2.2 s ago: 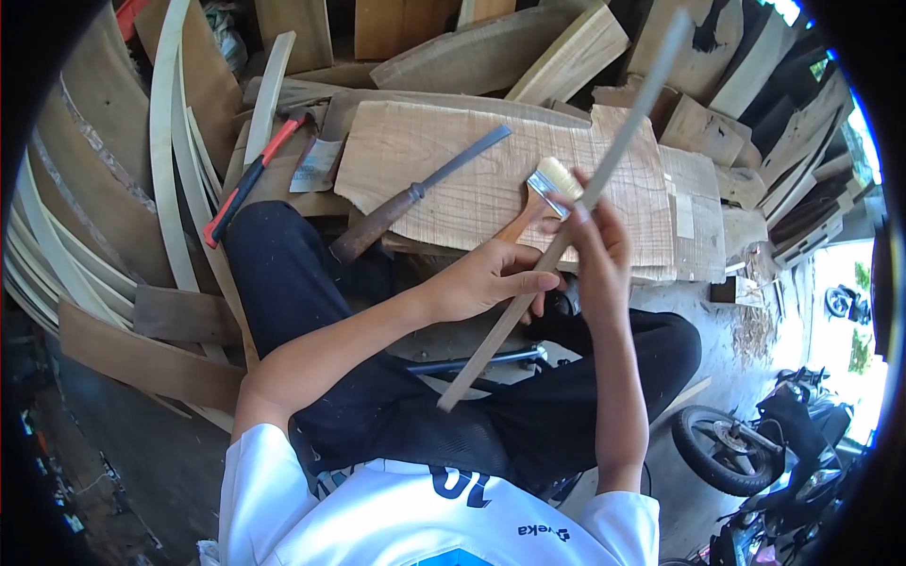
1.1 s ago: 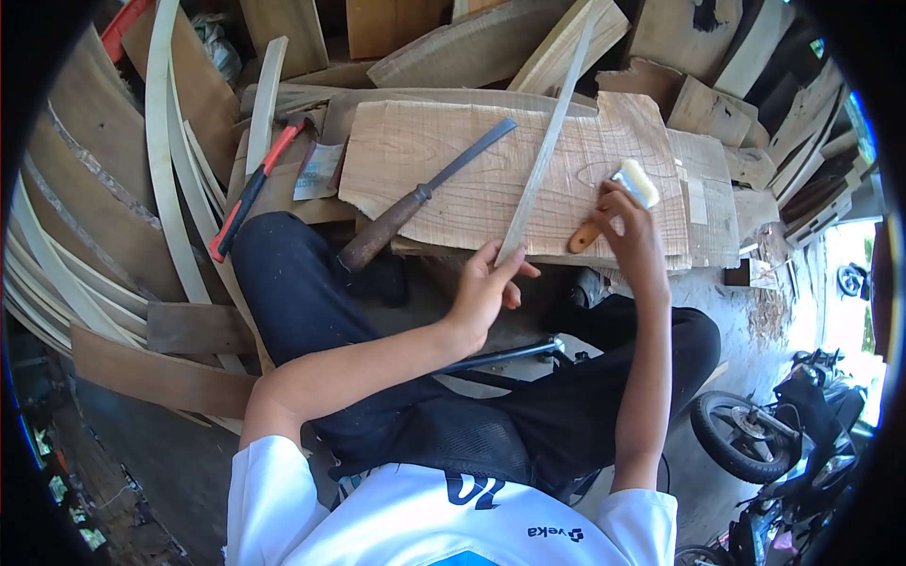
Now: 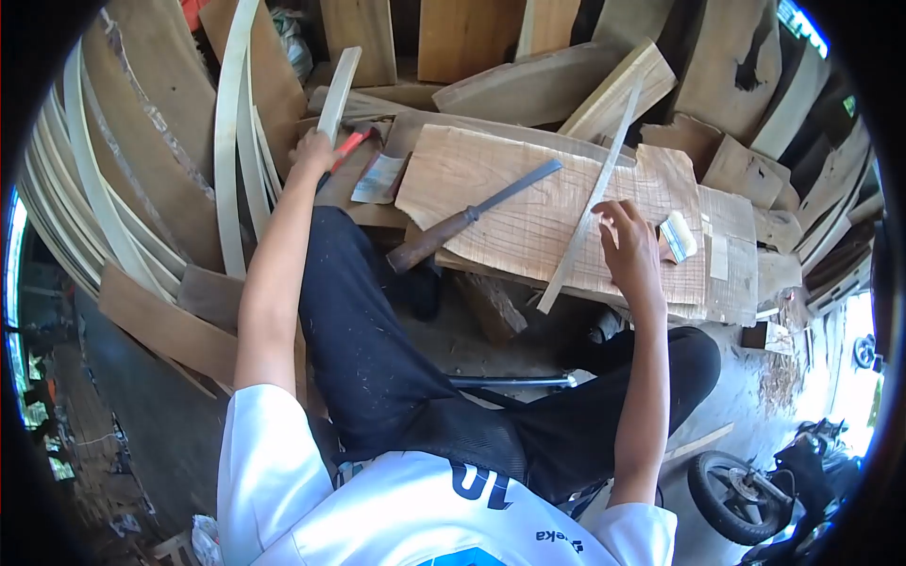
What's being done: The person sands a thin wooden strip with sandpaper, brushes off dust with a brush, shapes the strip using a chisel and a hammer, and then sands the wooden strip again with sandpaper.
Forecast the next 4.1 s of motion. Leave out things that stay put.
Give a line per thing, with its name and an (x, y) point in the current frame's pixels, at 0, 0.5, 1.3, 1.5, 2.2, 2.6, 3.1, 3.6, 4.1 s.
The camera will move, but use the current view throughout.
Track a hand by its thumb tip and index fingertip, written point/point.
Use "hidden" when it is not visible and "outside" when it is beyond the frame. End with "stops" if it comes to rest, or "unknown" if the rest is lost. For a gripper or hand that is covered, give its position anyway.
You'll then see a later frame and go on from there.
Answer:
thin wooden strip: (599, 190) (599, 190) (606, 182) (601, 183) (560, 181) (557, 183) (556, 185) hidden hidden
wooden-handled chisel: (471, 214) (487, 207) (537, 111) (451, 150) (428, 135) (424, 132) (427, 131) (437, 124) (448, 123)
left hand: (345, 154)/(321, 138) (497, 214)/(475, 204) (560, 160)/(561, 129) (520, 167)/(508, 140) (448, 116)/(455, 155) (431, 107)/(447, 145) (429, 102)/(449, 143) (431, 107)/(463, 130) (464, 132)/(482, 130)
right hand: (602, 226)/(600, 206) (610, 244)/(611, 221) (569, 221)/(579, 197) (563, 220)/(572, 192) (538, 230)/(545, 192) (534, 237)/(540, 197) (531, 237)/(538, 200) unknown

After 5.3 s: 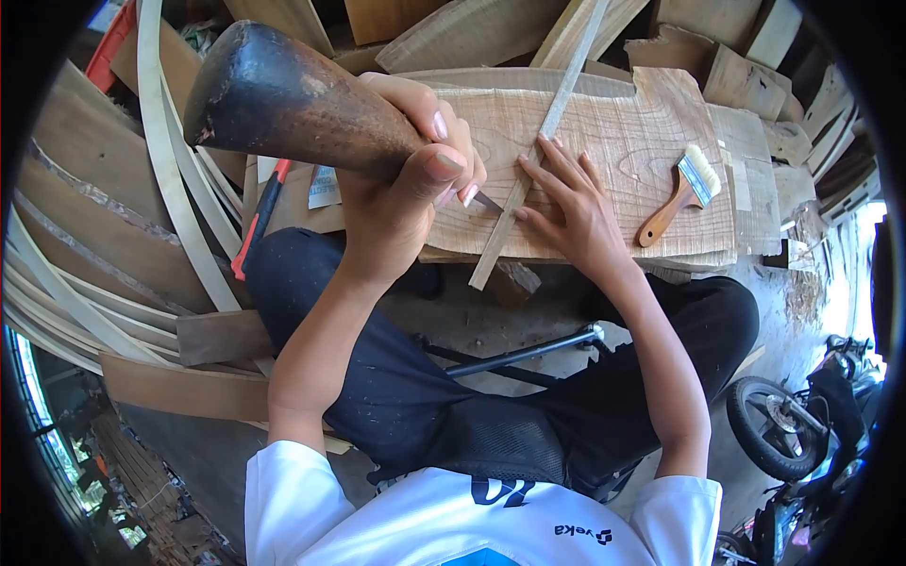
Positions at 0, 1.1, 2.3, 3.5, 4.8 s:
thin wooden strip: (546, 132) (549, 131) (549, 130) (547, 128) (531, 167)
wooden-handled chisel: (371, 134) (376, 130) (414, 131) (402, 136) (556, 146)
red and black claw hammer: (269, 198) (269, 198) (269, 198) (269, 198) (281, 163)
left hand: (441, 165)/(431, 125) (387, 151)/(423, 116) (542, 186)/(486, 142) (477, 138)/(454, 129) (295, 166)/(285, 157)
right hand: (526, 211)/(525, 157) (522, 208)/(527, 155) (527, 200)/(529, 153) (514, 213)/(519, 162) (484, 5)/(529, 56)

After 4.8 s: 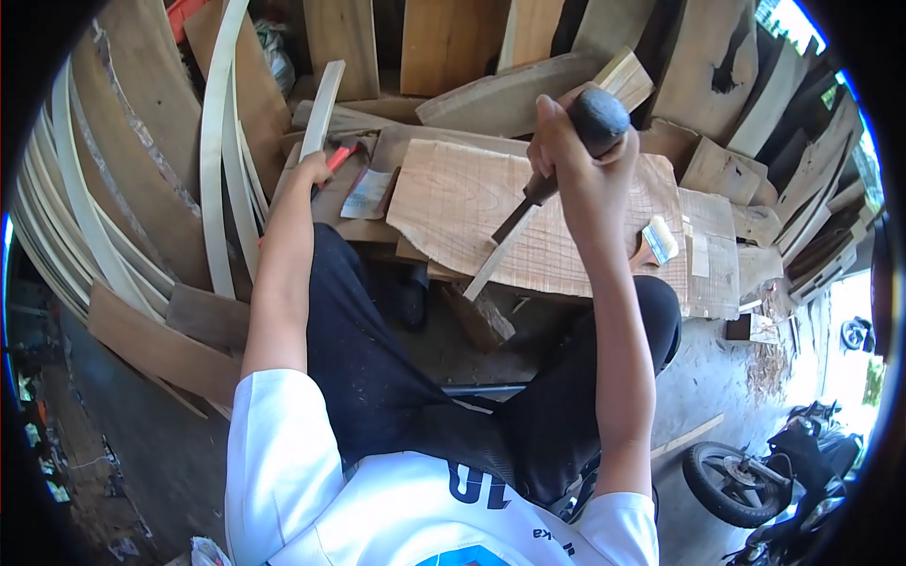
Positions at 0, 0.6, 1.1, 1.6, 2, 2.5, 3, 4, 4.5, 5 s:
wooden-handled chisel: (552, 173) (541, 171) (538, 171) (527, 171) (521, 169) (507, 175) (486, 190) (515, 184) (549, 179) (580, 196)
red and black claw hammer: (323, 173) (315, 19) (104, 235) (207, 141) (194, 170) (228, 165) (219, 200) (207, 207) (369, 170) (424, 210)
left hand: (330, 180)/(322, 170) (347, 3)/(351, 25) outside outside/(329, 48) outside/(313, 63) (337, 115)/(313, 145) (280, 162)/(278, 185) (369, 47)/(290, 127) (414, 166)/(398, 188) (447, 196)/(433, 184)
right hand: (536, 107)/(547, 132) (512, 98)/(528, 123) (516, 104)/(528, 129) (498, 99)/(507, 116) (492, 104)/(501, 116) (473, 102)/(482, 107) (443, 116)/(460, 124) (495, 101)/(505, 130) (558, 86)/(556, 113) (611, 94)/(613, 133)

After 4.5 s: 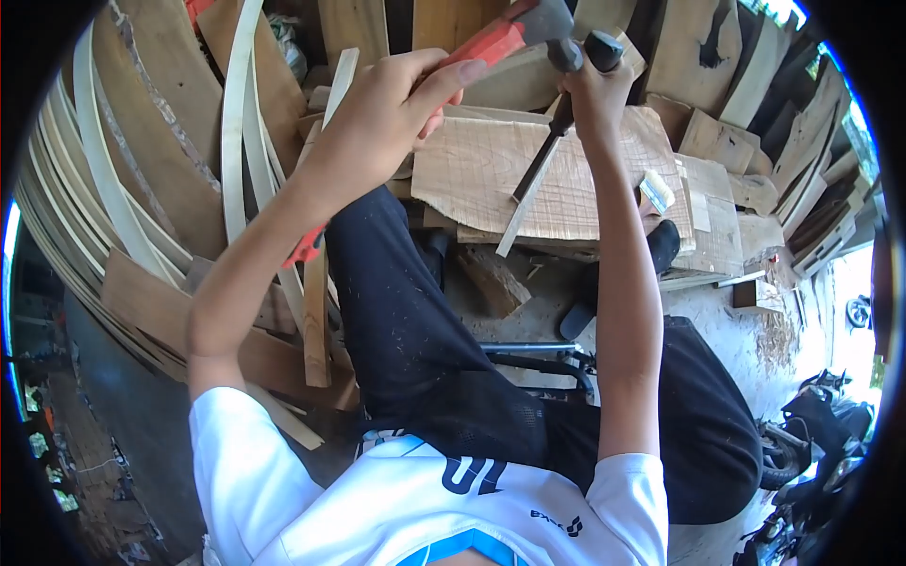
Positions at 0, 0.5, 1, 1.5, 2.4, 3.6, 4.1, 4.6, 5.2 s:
wooden-handled chisel: (563, 116) (590, 119) (584, 100) (462, 95) (473, 90) (465, 98) (461, 85) (458, 86) (477, 100)
red and black claw hammer: (432, 88) (449, 167) (474, 135) (490, 104) stops
left hand: (477, 72)/(454, 103) (471, 150)/(457, 141) (524, 164)/(502, 118) (497, 92)/(483, 124) (500, 95)/(497, 119) (510, 114)/(493, 108) (488, 98)/(487, 97) (484, 88)/(488, 100) (512, 115)/(505, 108)
right hand: (565, 44)/(565, 65) (605, 43)/(610, 71) (587, 25)/(597, 52) (543, 149)/(545, 116) (532, 184)/(538, 149) (551, 209)/(541, 193) (558, 227)/(540, 191) (551, 245)/(565, 225) (526, 255)/(540, 245)

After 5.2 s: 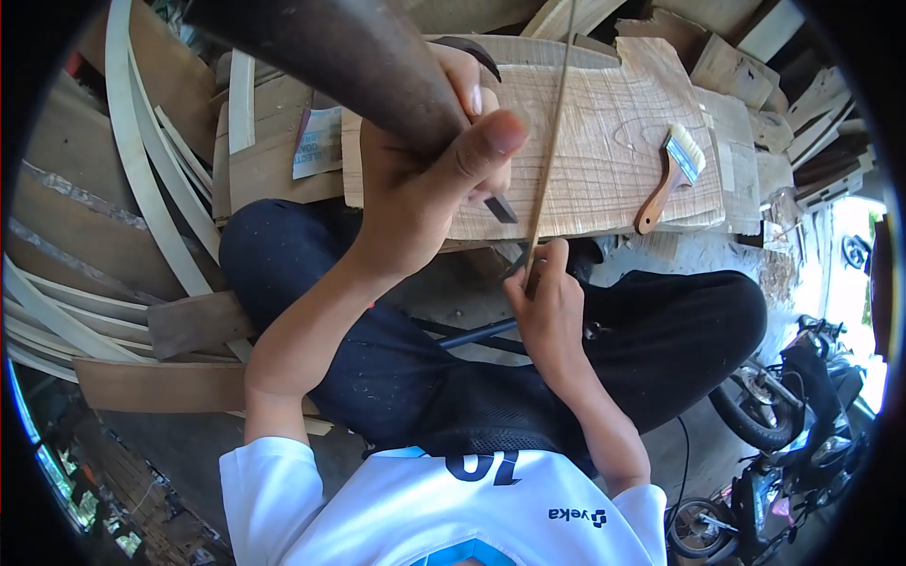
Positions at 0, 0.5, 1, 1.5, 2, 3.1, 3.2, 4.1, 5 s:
thin wooden strip: (553, 134) (542, 143) (542, 144) (549, 135) (544, 130) (533, 127) (534, 128) (533, 139) (532, 154)
wooden-handled chisel: (403, 99) (434, 106) (454, 104) (512, 153) (529, 178) (537, 171) (538, 172) (550, 160) (632, 177)
left hand: (499, 136)/(479, 102) (463, 90)/(467, 100) (484, 103)/(484, 105) (601, 178)/(567, 147) (609, 175)/(575, 159) (611, 166)/(574, 160) (611, 164)/(574, 157) (606, 127)/(558, 140) (681, 176)/(645, 170)
right hand: (520, 271)/(540, 258) (507, 273)/(527, 258) (506, 270)/(528, 262) (501, 269)/(517, 272) (498, 267)/(519, 271) stops

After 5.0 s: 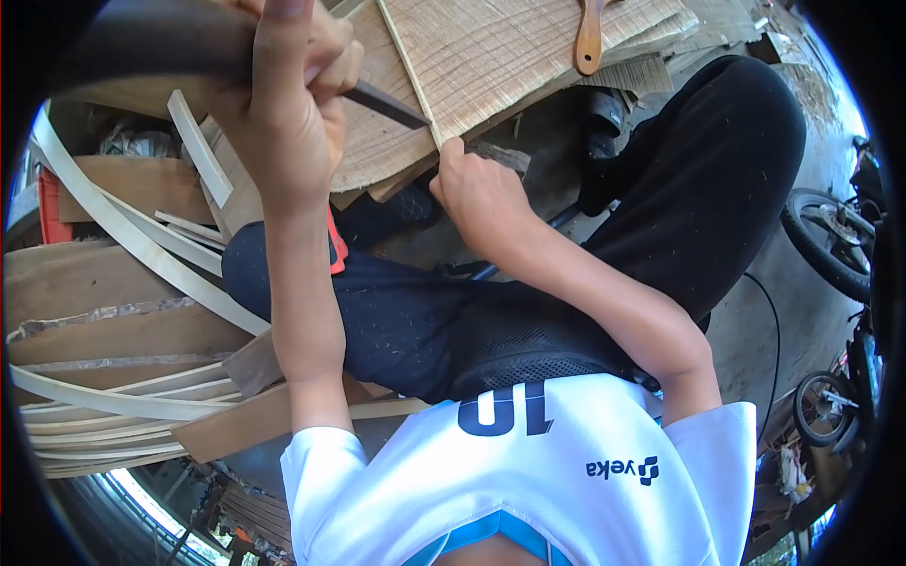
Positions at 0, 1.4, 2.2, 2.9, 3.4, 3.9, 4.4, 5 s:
thin wooden strip: (406, 62) (410, 73) (404, 62) (402, 63) (399, 61) (401, 62) (404, 69) (421, 81)
wooden-handled chisel: (248, 50) (371, 87) (206, 109) (165, 175) (164, 174) (168, 156) (197, 108) hidden
left hand: outside/(294, 16) outside (225, 58)/(243, 91) (162, 156)/(227, 155) (158, 168)/(229, 157) (167, 136)/(233, 140) (196, 95)/(230, 117) unknown
right hand: (438, 178)/(459, 170) (444, 182)/(457, 174) (434, 173)/(456, 171) (447, 142)/(445, 182) (436, 134)/(429, 183) (436, 134)/(429, 183) (438, 133)/(428, 179) (448, 112)/(441, 183)

